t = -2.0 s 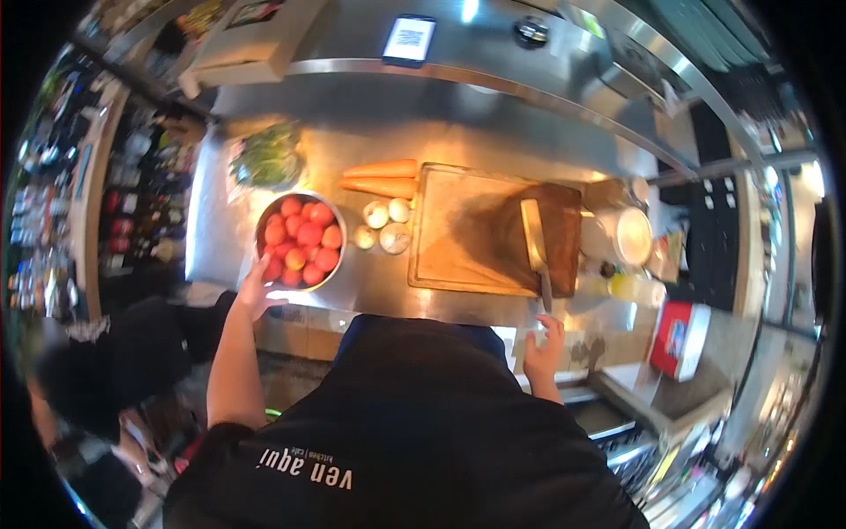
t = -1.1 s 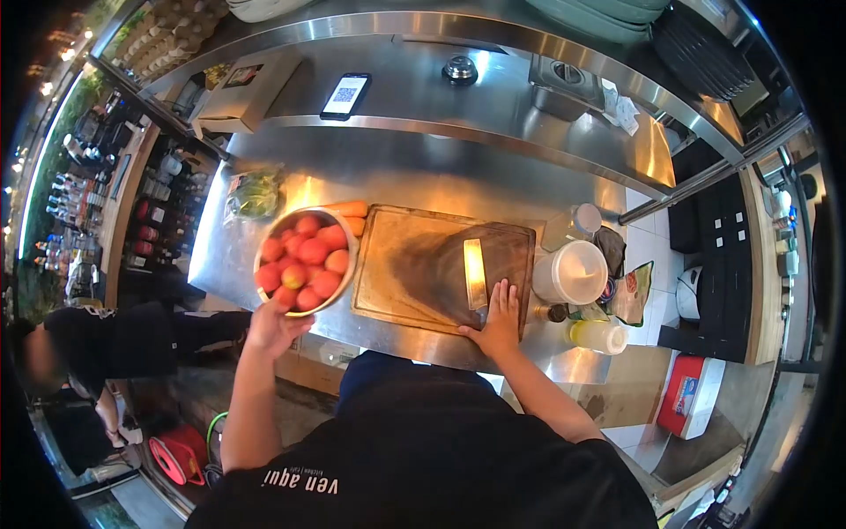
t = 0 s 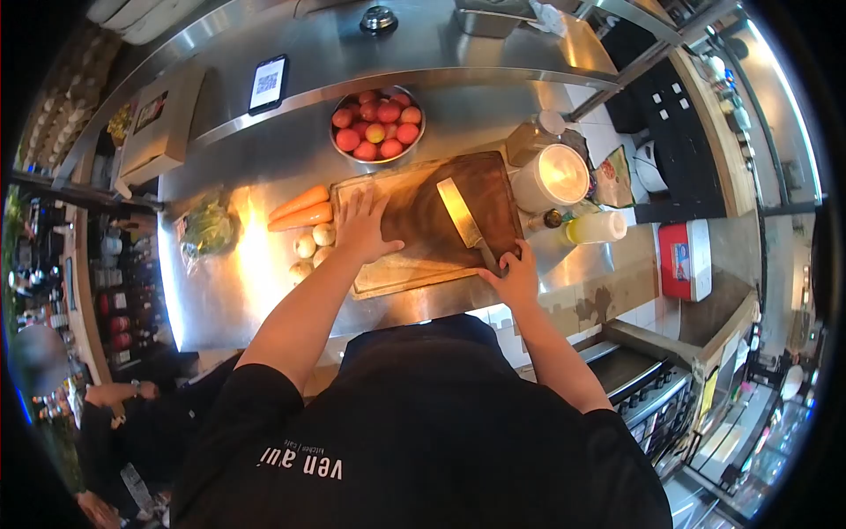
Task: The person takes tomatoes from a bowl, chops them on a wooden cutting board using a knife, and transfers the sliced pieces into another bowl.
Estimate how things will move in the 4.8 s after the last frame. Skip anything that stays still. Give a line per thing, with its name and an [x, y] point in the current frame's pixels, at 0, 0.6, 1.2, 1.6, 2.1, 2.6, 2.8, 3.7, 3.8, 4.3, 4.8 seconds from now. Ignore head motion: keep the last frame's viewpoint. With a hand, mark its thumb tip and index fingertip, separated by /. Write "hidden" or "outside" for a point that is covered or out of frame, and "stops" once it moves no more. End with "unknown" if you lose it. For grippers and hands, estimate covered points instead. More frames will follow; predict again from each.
metal bowl of tomatoes: [377, 124] [377, 124] [377, 124] [377, 124] [376, 126] [392, 144] [400, 142] [464, 132] stops
chef's knife: [467, 225] [455, 211] [356, 264] [348, 284] [354, 278] [355, 277] [351, 277] [354, 273] stops
wooden cutting board: [427, 224] [431, 231] [424, 232] [423, 242] stops
red tomato: hidden hidden hidden hidden hidden hidden hidden hidden hidden [488, 137] [455, 228]
left hand: [399, 242]/[384, 193] [426, 245]/[424, 240] [349, 289]/[352, 287] [345, 304]/[345, 292] [348, 299]/[347, 295] [346, 298]/[339, 302] [347, 296]/[337, 301] [353, 290]/[343, 294] stops
right hand: [483, 271]/[504, 263] [483, 262]/[478, 265] [421, 214]/[424, 162] [422, 227]/[426, 173] [399, 143]/[402, 150] [422, 159]/[427, 167] [429, 160]/[432, 167] [474, 158]/[482, 148] [477, 147]/[480, 134] [480, 141]/[486, 131] [454, 228]/[460, 203]

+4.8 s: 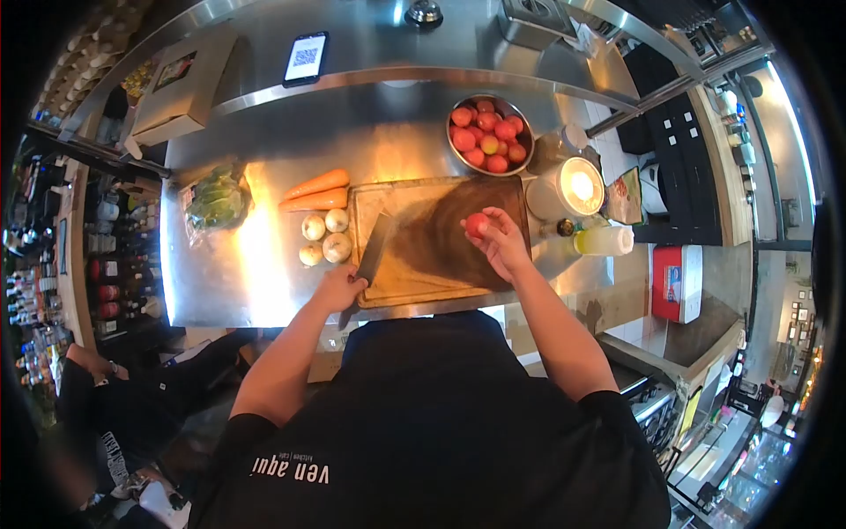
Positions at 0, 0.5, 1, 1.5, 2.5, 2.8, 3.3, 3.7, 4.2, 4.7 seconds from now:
chef's knife: [369, 262] [405, 268] [469, 268] [467, 254] [460, 262] [449, 283] [475, 263] [478, 261] [468, 267] [426, 280]
red tomato: [477, 226] [473, 251] [474, 251] [472, 252] [473, 246] [473, 244] [473, 244] [473, 244] [479, 243] [455, 245]
left hand: [364, 278]/[354, 278] [406, 288]/[399, 276] [462, 303]/[453, 290] [463, 285]/[454, 276] [457, 293]/[443, 281] [442, 316]/[431, 296] [466, 296]/[457, 284] [470, 292]/[460, 281] [460, 300]/[450, 289] [426, 306]/[410, 295]
right hand: [477, 226]/[484, 202] [482, 261]/[476, 251] [480, 258]/[478, 244] [480, 260]/[478, 245] [484, 257]/[488, 242] [496, 248]/[495, 236] [496, 249]/[493, 241] [498, 246]/[496, 237] [500, 258]/[502, 241] [465, 251]/[461, 241]

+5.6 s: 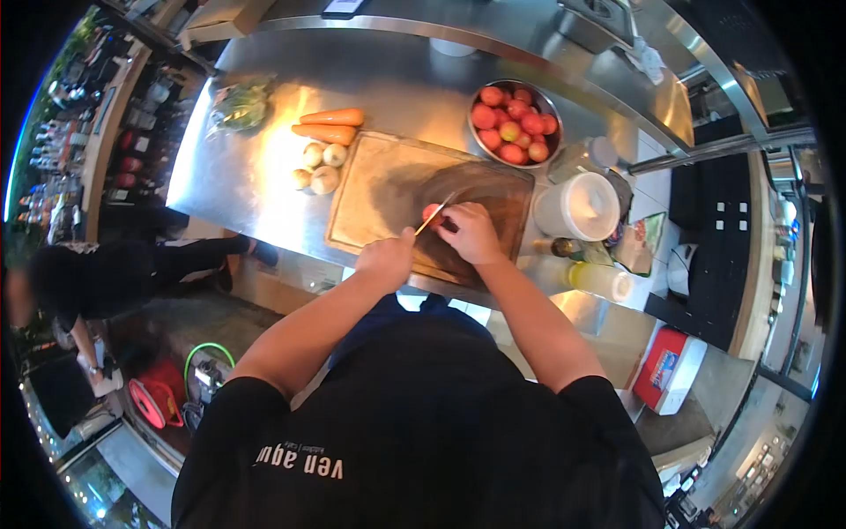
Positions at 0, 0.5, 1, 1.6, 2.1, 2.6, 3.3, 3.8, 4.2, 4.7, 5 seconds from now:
chef's knife: [427, 222] [401, 249] [414, 271] [391, 220] [391, 221] [436, 224] [458, 228] [444, 245] [468, 242] [442, 253] [437, 230]
red tomato: [435, 216] [448, 224] [420, 210] [401, 199] stops
red tomato: hidden hidden hidden [508, 116] [485, 158] [460, 229] [463, 224] [463, 226] [464, 221] [467, 228] [449, 217]
left hand: [412, 250]/[409, 237] [381, 279]/[376, 263] [401, 284]/[400, 270] [375, 242]/[376, 219] [377, 243]/[374, 227] [413, 256]/[408, 242] [442, 255]/[435, 241] [417, 272]/[415, 260] [444, 269]/[438, 254] [414, 282]/[413, 264] [409, 260]/[407, 249]
right hand: [440, 225]/[444, 214] [457, 241]/[472, 199] [425, 220]/[424, 188] [486, 127]/[493, 102] [473, 170]/[500, 138] [460, 241]/[465, 220] [472, 230]/[473, 217] [484, 243]/[486, 230] [482, 243]/[487, 230] [480, 245]/[486, 235] [457, 228]/[457, 217]

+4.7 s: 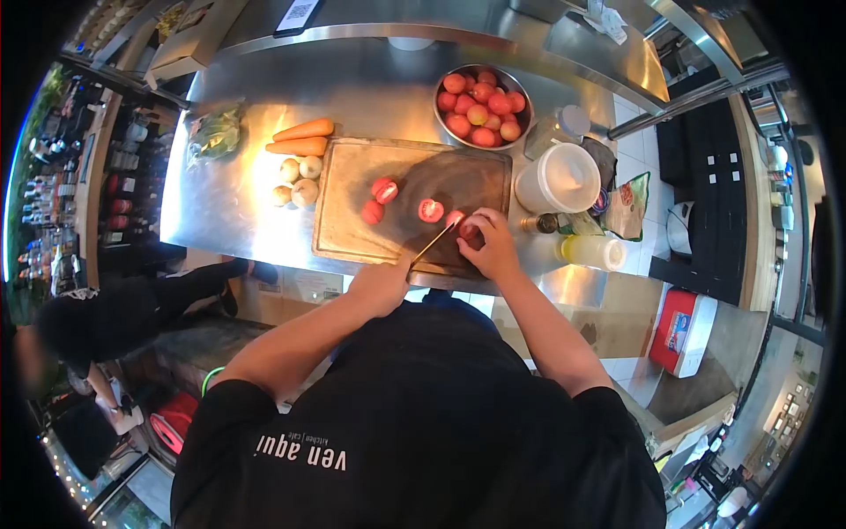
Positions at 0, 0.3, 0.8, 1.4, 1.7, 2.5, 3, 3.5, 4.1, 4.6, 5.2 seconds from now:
chef's knife: [427, 247] [418, 225] [424, 216] [383, 253] [353, 257] [298, 252] [212, 301] [277, 309] [260, 287] [279, 333] [278, 319]
red tomato: [449, 218] [430, 210] [429, 206] [418, 206] [403, 205] [410, 211] stops
white ceramic bowl: hidden hidden hidden hidden hidden hidden hidden [334, 95] [350, 86] [368, 88] [361, 89]
left hand: [403, 279]/[400, 262] [395, 258]/[392, 248] [406, 249]/[399, 237] [361, 291]/[357, 268] [345, 289]/[338, 276] [293, 274]/[289, 267] [218, 317]/[216, 313] [282, 328]/[285, 327] [265, 299]/[268, 297] [281, 354]/[285, 351] [276, 331]/[275, 335]
right hand: [463, 234]/[467, 222] [438, 220]/[436, 209] [434, 218]/[432, 207] [420, 220]/[419, 191] [404, 209]/[403, 165] unknown

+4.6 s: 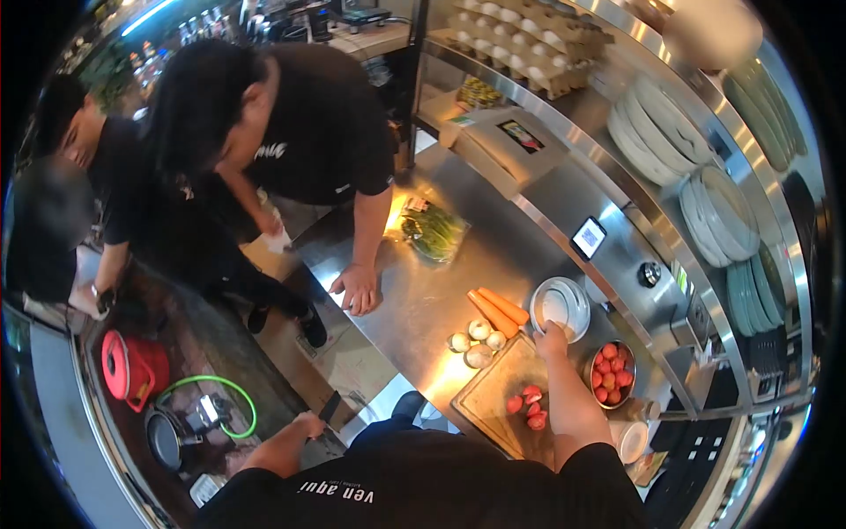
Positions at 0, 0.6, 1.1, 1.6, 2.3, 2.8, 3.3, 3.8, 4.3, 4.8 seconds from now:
chef's knife: [326, 411] [345, 406] [353, 417] [363, 432] [364, 429] [371, 416] [361, 425] [373, 425] hidden hidden
red tomato: [524, 398] [524, 398] [522, 398] [543, 385] [561, 318] [561, 318] [561, 318] hidden hidden hidden
red tomato: [535, 417] [535, 417] [535, 417] [535, 417] [535, 417] [571, 334] hidden hidden hidden hidden
left hand: [316, 429]/[318, 428] [336, 415]/[333, 417] [343, 425]/[343, 423] [357, 439]/[353, 430] [353, 436]/[358, 432] [359, 425]/[358, 422] [346, 435]/[355, 433] [369, 426]/[360, 427] [397, 387]/[387, 385] [386, 405]/[377, 401]
right hand: [536, 330]/[544, 328] [563, 396]/[575, 385] [523, 416]/[538, 380] [535, 390]/[538, 386] [540, 398]/[548, 378] [561, 338]/[570, 327] [504, 410]/[506, 397] [551, 326]/[558, 314] [600, 370]/[616, 361] [610, 371]/[618, 365]

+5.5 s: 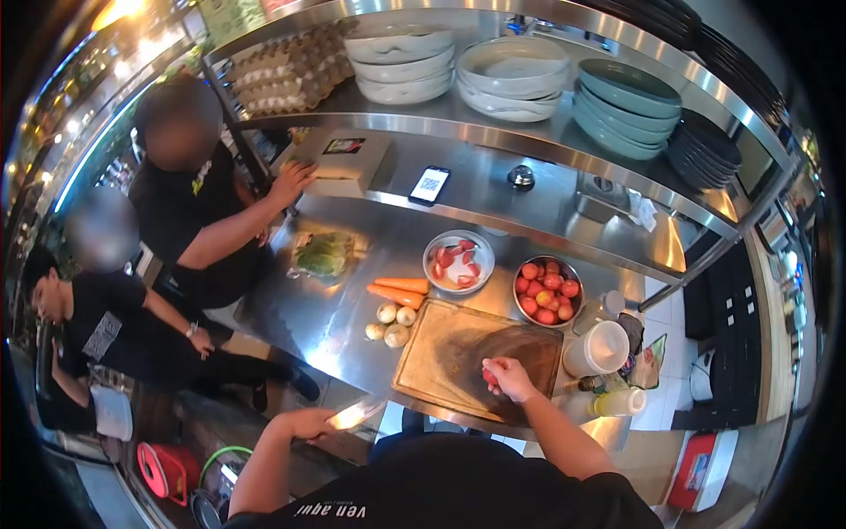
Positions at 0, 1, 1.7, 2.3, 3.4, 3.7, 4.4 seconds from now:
chef's knife: [348, 418] [472, 370] [484, 366] [484, 381] [442, 379] [448, 373] [440, 388]
red tomato: [492, 374] [486, 368] [485, 365] [484, 367] [469, 373] stops
left hand: [333, 431]/[341, 426] [450, 396]/[447, 383] [467, 387]/[465, 377] [458, 405]/[456, 392] [426, 405]/[421, 392] [432, 400]/[427, 389] [419, 409]/[415, 399]
right hand: [483, 360]/[485, 363] [490, 376]/[492, 365] [488, 375]/[490, 362] [501, 381]/[504, 371] [479, 369]/[469, 354] [469, 370]/[469, 362] [474, 372]/[471, 361]

